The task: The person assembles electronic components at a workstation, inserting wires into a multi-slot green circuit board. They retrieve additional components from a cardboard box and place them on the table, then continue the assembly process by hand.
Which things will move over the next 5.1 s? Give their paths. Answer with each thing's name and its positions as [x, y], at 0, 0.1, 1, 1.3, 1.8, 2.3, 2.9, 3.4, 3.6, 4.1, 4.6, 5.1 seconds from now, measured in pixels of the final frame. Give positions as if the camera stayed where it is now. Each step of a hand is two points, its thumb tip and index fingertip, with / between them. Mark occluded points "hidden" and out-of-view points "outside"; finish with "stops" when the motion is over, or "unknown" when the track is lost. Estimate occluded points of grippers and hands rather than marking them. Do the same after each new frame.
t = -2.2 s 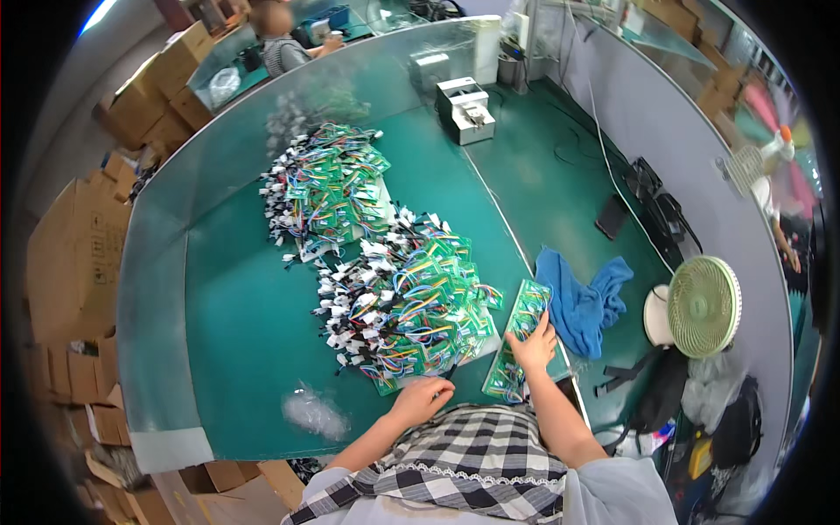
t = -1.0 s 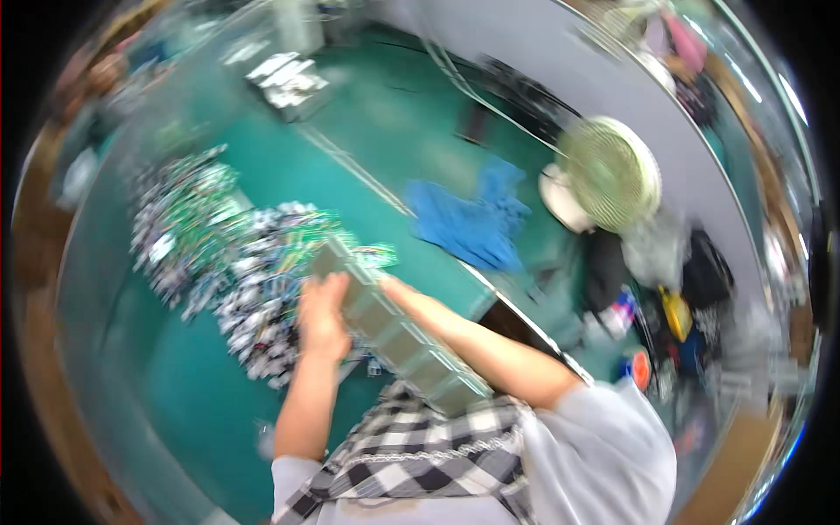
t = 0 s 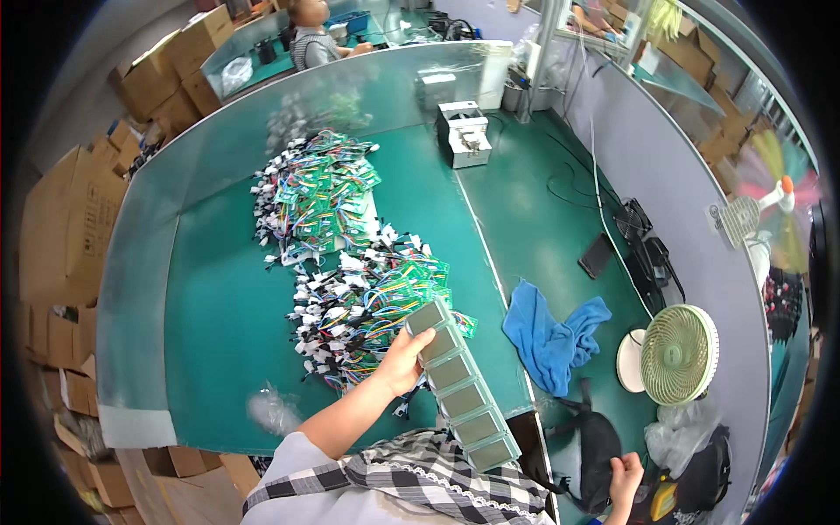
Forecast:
green circuit board strip with six LCD screens: [461, 386] [459, 384] [438, 377] [438, 377] [440, 379] [446, 381] [453, 354] [454, 342] [460, 331] [465, 350] [517, 377] [519, 396]
black waist bag: [597, 457] [579, 443] [579, 342] [575, 349] [579, 352] [599, 459] [611, 434] stops
left hand: [433, 332]/[435, 313] [432, 330]/[435, 312] [401, 329]/[402, 314] [403, 328]/[405, 314] [405, 326]/[408, 313] [421, 327]/[423, 312] [440, 306]/[433, 284] [435, 254]/[443, 240] [427, 247]/[425, 233] [451, 283]/[445, 261] [474, 337]/[467, 330] [494, 341]/[492, 309]
right hand: [615, 461]/[620, 468] [605, 447]/[613, 451] [615, 346]/[626, 355] [610, 350]/[621, 359] [615, 352]/[626, 361] [621, 461]/[626, 470] [620, 436]/[622, 441] [530, 350]/[522, 333] [516, 318]/[456, 315] [505, 331]/[451, 322] [554, 370]/[512, 351] [553, 391]/[508, 377]

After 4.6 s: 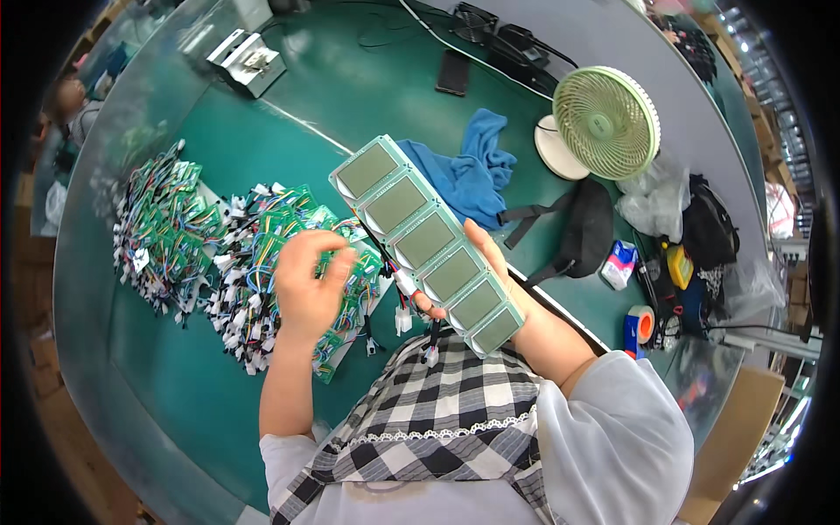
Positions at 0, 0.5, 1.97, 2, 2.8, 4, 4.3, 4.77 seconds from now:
green circuit board strip with six LCD screens: [433, 252] [453, 268] [411, 304] [410, 306] [388, 308] [359, 268] [370, 269] [395, 284]
black waist bag: [585, 228] [585, 228] [649, 285] [653, 283] [605, 247] [584, 226] stops
left hand: [350, 249]/[339, 246] [375, 237]/[350, 204] [359, 280]/[367, 261] [359, 281]/[367, 261] [334, 290]/[338, 275] [306, 247]/[307, 222] [267, 269]/[218, 252] [360, 314]/[333, 287]
right hand: [470, 217]/[408, 229] [485, 239]/[425, 257] [679, 272]/[683, 274] [687, 272]/[691, 274] [622, 234]/[625, 241] [421, 200]/[339, 251] [406, 227]/[345, 260] [422, 238]/[370, 273]

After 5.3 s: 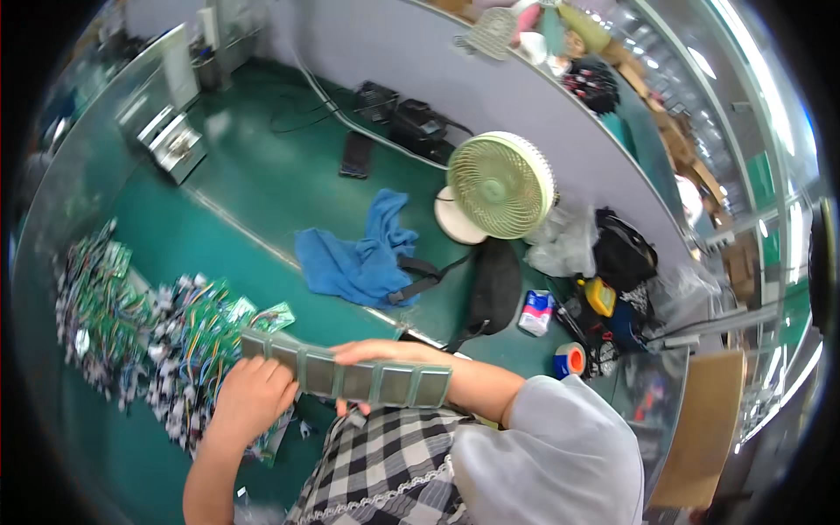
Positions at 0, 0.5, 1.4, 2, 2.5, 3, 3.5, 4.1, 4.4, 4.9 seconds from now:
green circuit board strip with six LCD screens: [341, 375] [337, 383] [312, 355] [312, 397] [314, 398] [323, 404] [319, 404] [314, 424] [313, 432] [308, 439]
left hand: [294, 389]/[283, 381] [297, 402]/[279, 393] [261, 502]/[256, 506] [266, 425]/[242, 410] [252, 416]/[242, 415] [262, 423]/[251, 421] [275, 432]/[255, 427] [270, 453]/[259, 456] [268, 461]/[258, 463] [274, 465]/[252, 465]
right hand: [337, 355]/[317, 377] [332, 368]/[309, 383] [326, 323]/[293, 352] [312, 377]/[296, 398] [314, 383]/[299, 401] [321, 386]/[304, 403] [316, 384]/[304, 405] [309, 412]/[304, 427] [308, 419]/[303, 433] [300, 427]/[298, 439]

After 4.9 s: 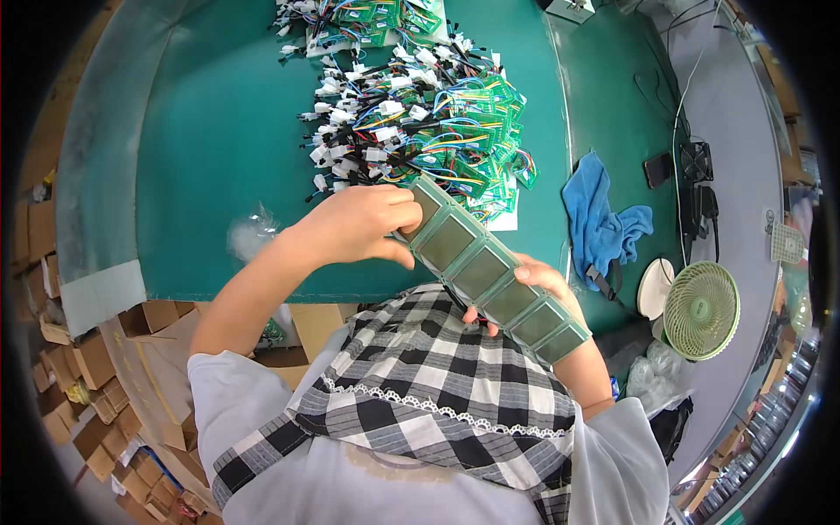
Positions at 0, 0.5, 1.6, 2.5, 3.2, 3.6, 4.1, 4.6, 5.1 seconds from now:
green circuit board strip with six LCD screens: [492, 281] [472, 266] [475, 262] [446, 236] [454, 234] [453, 240] [452, 245] [456, 245] [439, 246]
left hand: [412, 254]/[394, 229] [271, 215]/[265, 210] [255, 237]/[222, 228] [420, 260]/[410, 231] [418, 249]/[406, 237] [417, 245]/[410, 238] [416, 254]/[409, 244] [422, 253]/[416, 245] [413, 268]/[400, 249]
right hand: [524, 271]/[466, 266] [504, 247]/[457, 244] [518, 264]/[447, 244] [457, 210]/[419, 216] [466, 220]/[418, 198] [467, 223]/[420, 205] [461, 229]/[420, 213] [462, 231]/[423, 211] [442, 236]/[405, 215]

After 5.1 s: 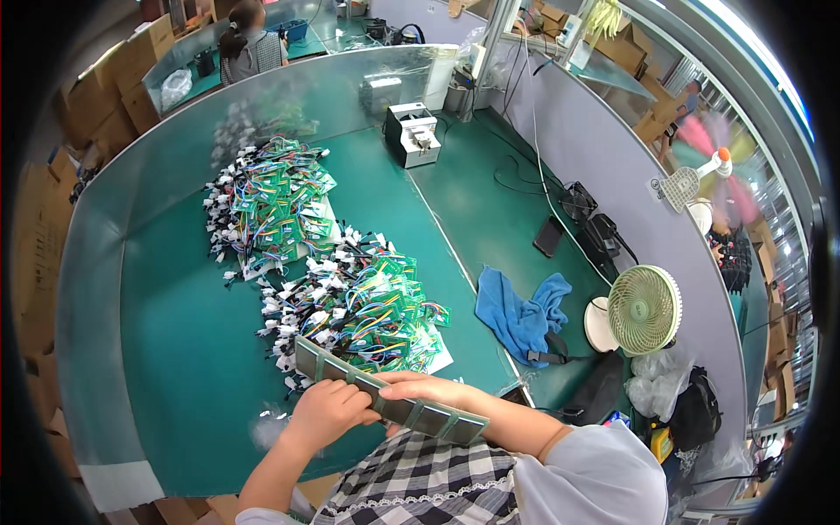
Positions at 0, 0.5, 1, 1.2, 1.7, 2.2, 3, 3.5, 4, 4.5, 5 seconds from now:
green circuit board strip with six LCD screens: [386, 398] [344, 370] [339, 340] [335, 352] [337, 356] [337, 367] [336, 371] [338, 370] [339, 374] [345, 348] [305, 323]
left hand: [377, 419]/[361, 409] [261, 431]/[257, 428] [331, 404]/[321, 401] [357, 403]/[344, 387] [363, 398]/[347, 386] [349, 399]/[340, 399] [350, 401]/[339, 401] [355, 405]/[338, 401] [359, 409]/[342, 401] [259, 413]/[253, 412] [316, 417]/[313, 412]
right hand: [381, 391]/[356, 387] [342, 348]/[317, 359] [355, 308]/[319, 315] [348, 327]/[320, 335] [350, 333]/[324, 340] [334, 348]/[310, 356] [332, 355]/[312, 363] [335, 354]/[313, 360] [335, 359]/[322, 367] [353, 317]/[321, 331] [304, 314]/[292, 317]

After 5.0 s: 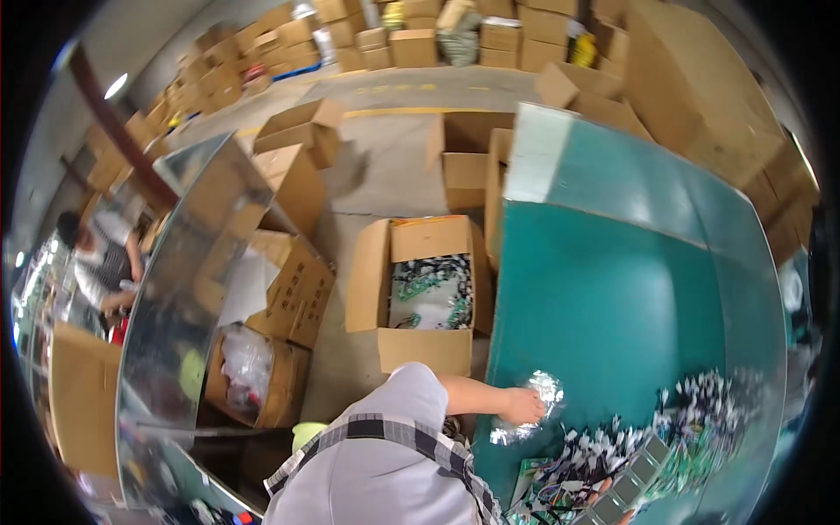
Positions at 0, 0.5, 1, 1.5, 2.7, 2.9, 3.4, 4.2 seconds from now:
green circuit board strip with six LCD screens: [622, 490] [645, 492] [636, 500] [592, 516] [562, 505] [557, 502] [555, 498] [569, 511]
left hand: [523, 422]/[527, 419] [540, 435]/[543, 424] [520, 461]/[518, 448] outside outside outside [507, 524]/[513, 524] [550, 437]/[550, 436]
right hand: [632, 498]/[629, 476] [641, 475]/[635, 448] [641, 501]/[641, 471] outside/[612, 493] [580, 505]/[572, 481] [575, 498]/[568, 486] [576, 489]/[568, 475] [589, 516]/[584, 488]

